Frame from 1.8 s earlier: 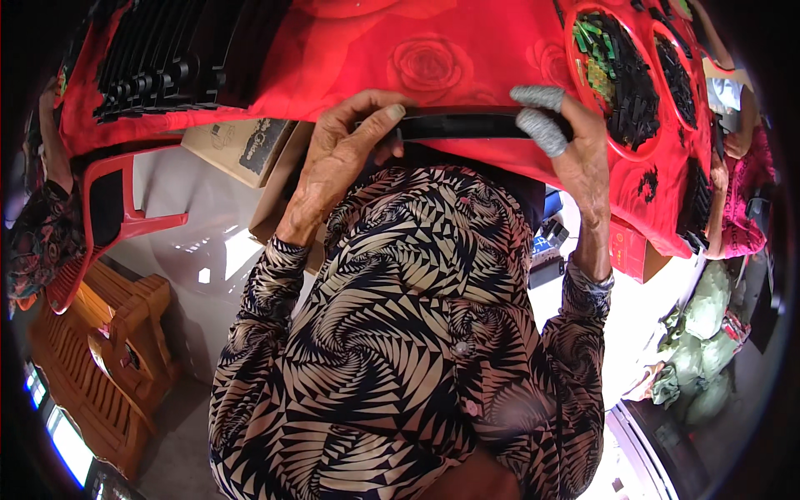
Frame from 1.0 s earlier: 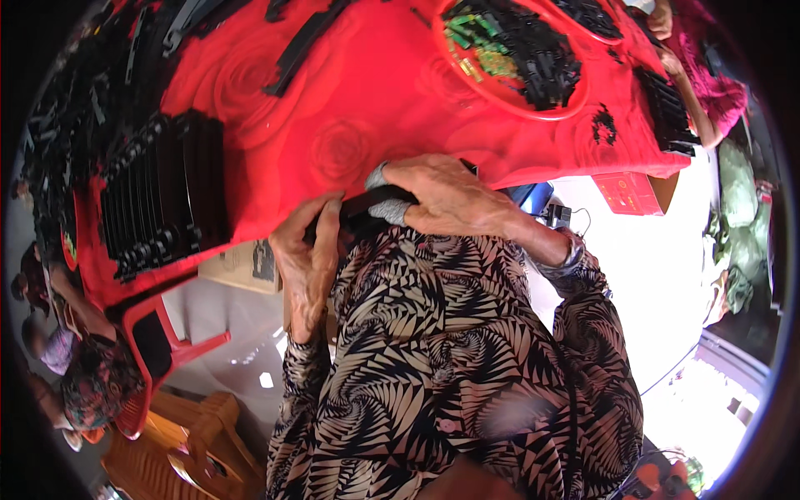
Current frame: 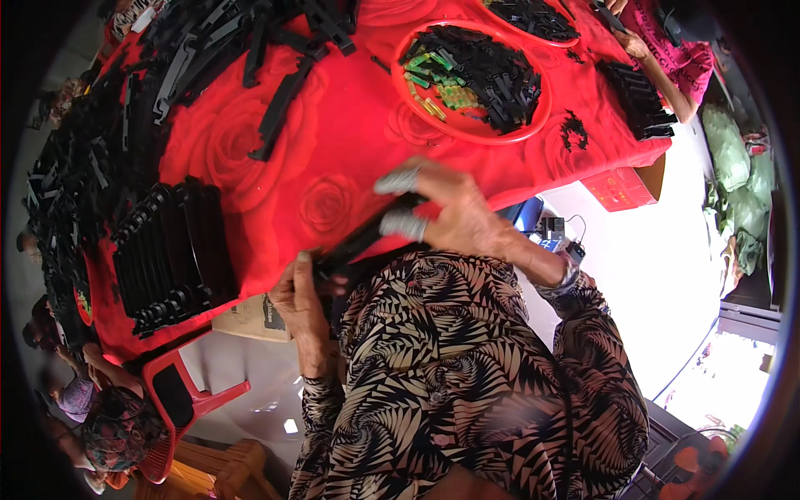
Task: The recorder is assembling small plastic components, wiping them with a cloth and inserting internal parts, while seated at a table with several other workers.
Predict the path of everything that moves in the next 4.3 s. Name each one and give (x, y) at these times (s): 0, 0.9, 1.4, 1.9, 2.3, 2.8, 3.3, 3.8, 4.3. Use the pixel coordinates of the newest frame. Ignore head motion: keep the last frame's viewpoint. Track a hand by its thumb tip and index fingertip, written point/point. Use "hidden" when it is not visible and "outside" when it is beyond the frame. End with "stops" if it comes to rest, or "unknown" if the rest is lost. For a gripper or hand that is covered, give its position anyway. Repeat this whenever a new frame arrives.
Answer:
long black plastic housing: (366, 235) (338, 219) (362, 219) (366, 205) (366, 217) (367, 228) (361, 228) (346, 230) (368, 250)
left hand: (301, 255)/(320, 252) (325, 257)/(331, 244) (375, 267)/(359, 244) (362, 248)/(389, 249) (365, 244)/(389, 246) (366, 252)/(377, 246) (364, 251)/(379, 251) (354, 249)/(364, 245) (367, 278)/(368, 257)
right hand: (392, 225)/(386, 190) (445, 161)/(442, 144) (386, 248)/(362, 204) (388, 239)/(346, 198) (387, 255)/(357, 203) (383, 250)/(353, 213) (375, 252)/(345, 219) (378, 261)/(332, 216) (395, 222)/(369, 185)

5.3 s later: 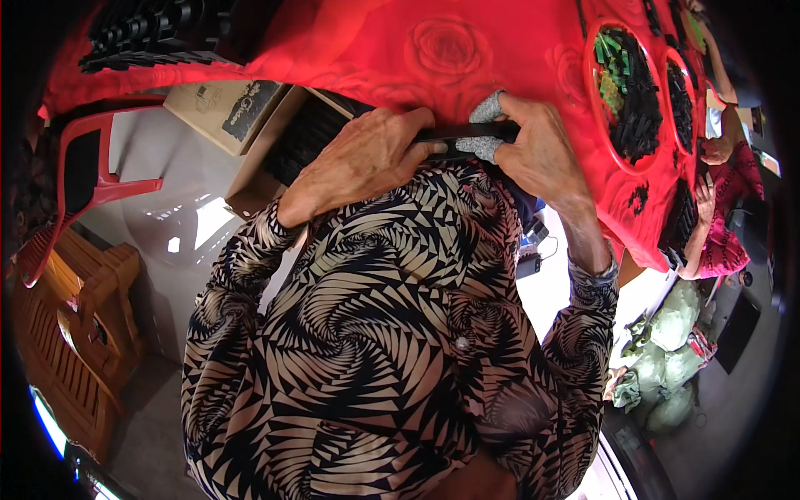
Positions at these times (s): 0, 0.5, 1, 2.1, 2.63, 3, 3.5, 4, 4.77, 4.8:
long black plastic housing: (456, 131) (452, 144) (447, 168) (454, 83) (476, 66) (509, 72) (437, 90) (445, 95) (444, 107) (445, 106)
left hand: (437, 154)/(426, 134) (436, 155)/(421, 137) (429, 177)/(423, 165) (434, 111)/(428, 105) (467, 101)/(443, 37) (468, 128)/(477, 60) outside/(453, 33) outside/(445, 38) (435, 23)/(449, 63) (435, 22)/(449, 63)
right hand: (490, 140)/(491, 127) (490, 157)/(478, 145) (483, 178)/(471, 166) (484, 110)/(517, 56) (483, 83)/(478, 64) (504, 100)/(505, 70) (451, 131)/(439, 101) (449, 118)/(455, 113) (447, 125)/(443, 113) (448, 125)/(442, 114)

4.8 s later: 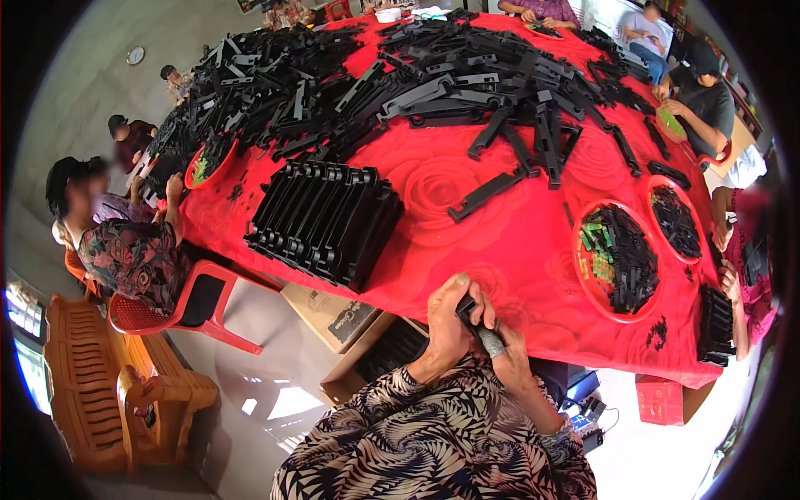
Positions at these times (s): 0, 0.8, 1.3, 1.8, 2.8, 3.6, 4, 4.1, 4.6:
long black plastic housing: (478, 325) (488, 343) (472, 315) (467, 313) (469, 325) (473, 319) (465, 308) stops
left hand: (462, 279)/(472, 301) (477, 288)/(481, 311) (459, 266)/(469, 291) (446, 253)/(458, 269) (464, 273)/(482, 290) (463, 261)/(484, 268) (442, 238)/(468, 246) (445, 242)/(471, 248) (453, 243)/(478, 250)
right hand: (485, 337)/(481, 329) (494, 340)/(484, 339) (481, 335)/(476, 329) (478, 338)/(478, 316) (472, 342)/(464, 336) (471, 331)/(464, 320) (474, 328)/(472, 307) (474, 330)/(473, 310) (484, 336)/(484, 311)

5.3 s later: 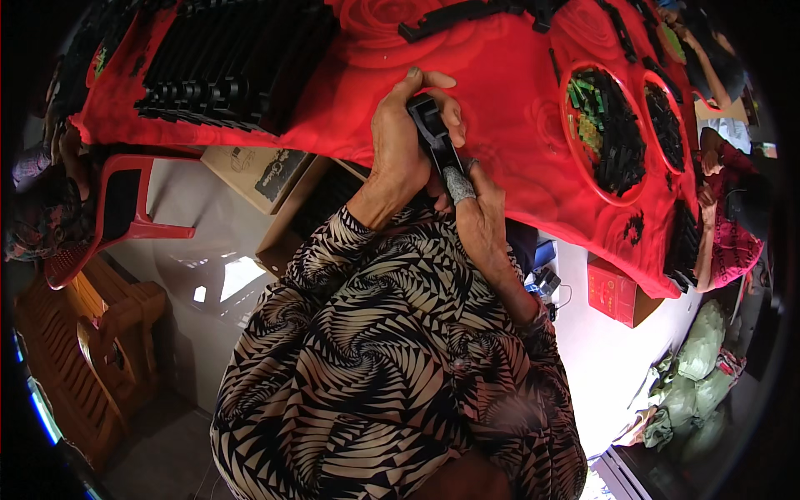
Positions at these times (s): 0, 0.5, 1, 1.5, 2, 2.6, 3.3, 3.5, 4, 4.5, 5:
long black plastic housing: (440, 146) (441, 148) (439, 161) (434, 157) (406, 142) (484, 133) (491, 142) (486, 139) stops
left hand: (409, 73)/(447, 85) (414, 73)/(455, 85) (432, 84)/(471, 103) (429, 86)/(461, 105) (374, 48)/(401, 61) (471, 139)/(473, 144) (460, 158)/(463, 154) stops
right hand: (457, 186)/(445, 168) (454, 179)/(441, 160) (441, 177)/(440, 172) (441, 175)/(431, 173) (431, 204)/(444, 171) (470, 196)/(480, 172) (476, 189)/(510, 149) (472, 191)/(510, 148) (471, 184)/(508, 132) (474, 176)/(506, 133) (477, 171)/(509, 132)

